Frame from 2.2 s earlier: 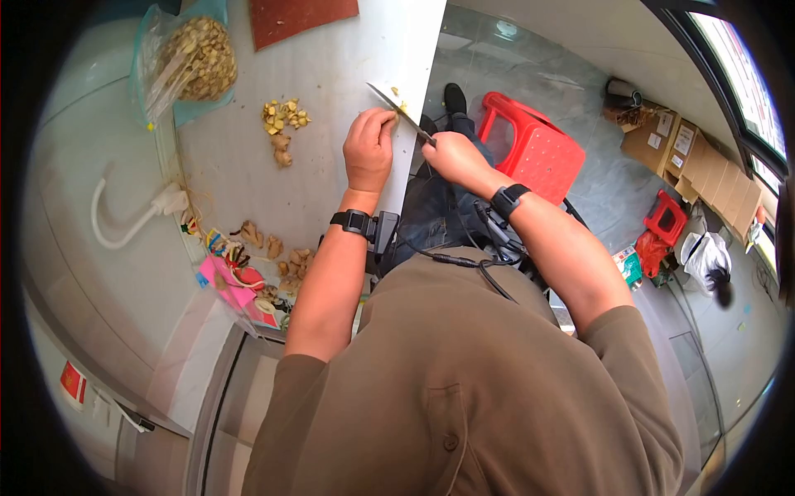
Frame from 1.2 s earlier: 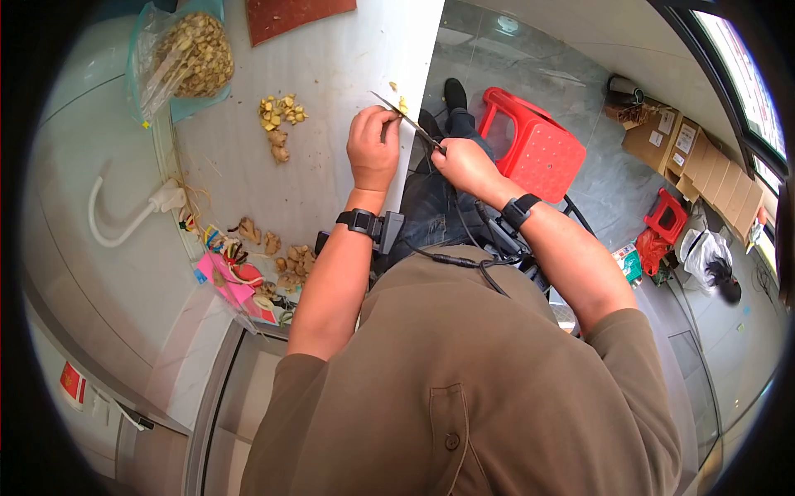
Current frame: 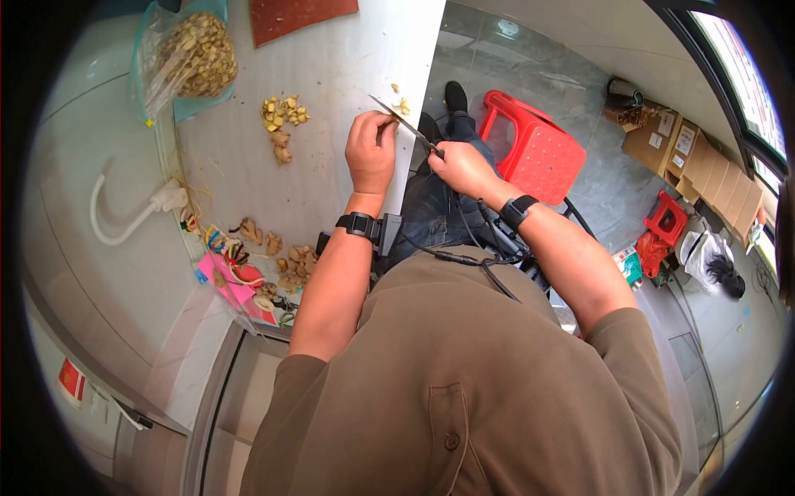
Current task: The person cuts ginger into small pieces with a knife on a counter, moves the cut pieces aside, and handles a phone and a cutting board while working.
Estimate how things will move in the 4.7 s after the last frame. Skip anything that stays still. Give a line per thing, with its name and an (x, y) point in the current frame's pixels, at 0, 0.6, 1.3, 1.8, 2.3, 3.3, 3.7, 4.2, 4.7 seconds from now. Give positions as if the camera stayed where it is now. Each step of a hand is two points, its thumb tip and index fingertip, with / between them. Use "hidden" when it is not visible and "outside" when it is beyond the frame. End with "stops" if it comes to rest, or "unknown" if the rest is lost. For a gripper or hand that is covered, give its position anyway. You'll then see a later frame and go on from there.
kitchen knife with black handle: (405, 124) (393, 116) (400, 114) (406, 115) (412, 116) (400, 113) (400, 113) (391, 104) (401, 115)
right hand: (431, 157)/(439, 161) (418, 150)/(432, 157) (422, 148)/(430, 154) (430, 150)/(435, 153) (436, 150)/(442, 153) (421, 140)/(434, 147) (423, 141)/(435, 147) (411, 130)/(422, 136) (423, 145)/(433, 150)

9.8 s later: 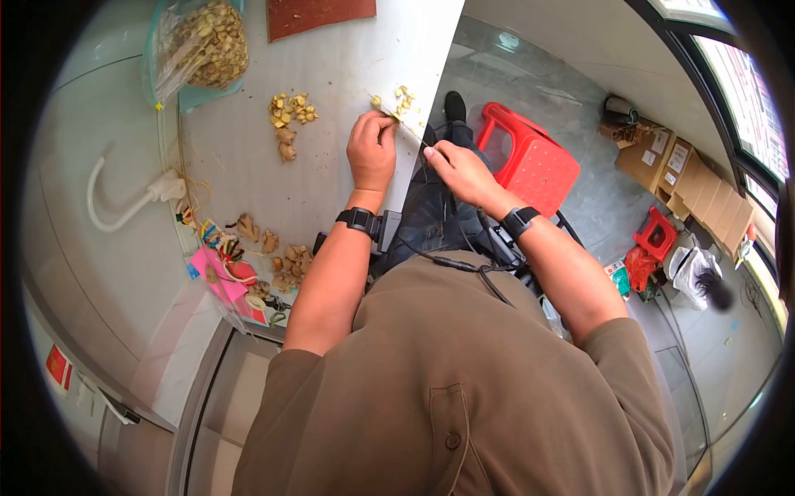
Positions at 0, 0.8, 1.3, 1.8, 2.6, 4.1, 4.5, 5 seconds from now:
kitchen knife with black handle: (402, 125) (395, 109) (400, 120) (395, 116) (401, 122) (398, 124) stops
right hand: (428, 151)/(435, 159) (415, 137)/(426, 148) (426, 147)/(435, 159) (419, 146)/(432, 156) (428, 151)/(438, 162) (424, 154)/(434, 164) (415, 152)/(428, 160) (420, 155)/(435, 165)

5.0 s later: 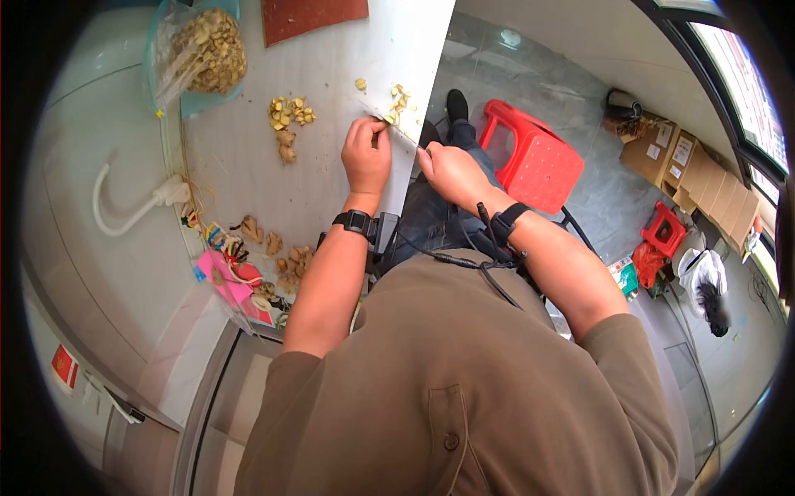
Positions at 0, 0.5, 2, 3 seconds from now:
kitchen knife with black handle: (391, 126) (389, 117) (386, 119) (411, 108)
left hand: (383, 127)/(381, 125) (387, 131)/(385, 128) (384, 130)/(384, 126) (383, 86)/(376, 80)
right hand: (418, 154)/(433, 162) (413, 146)/(425, 157) (406, 146)/(415, 156) (431, 141)/(435, 148)

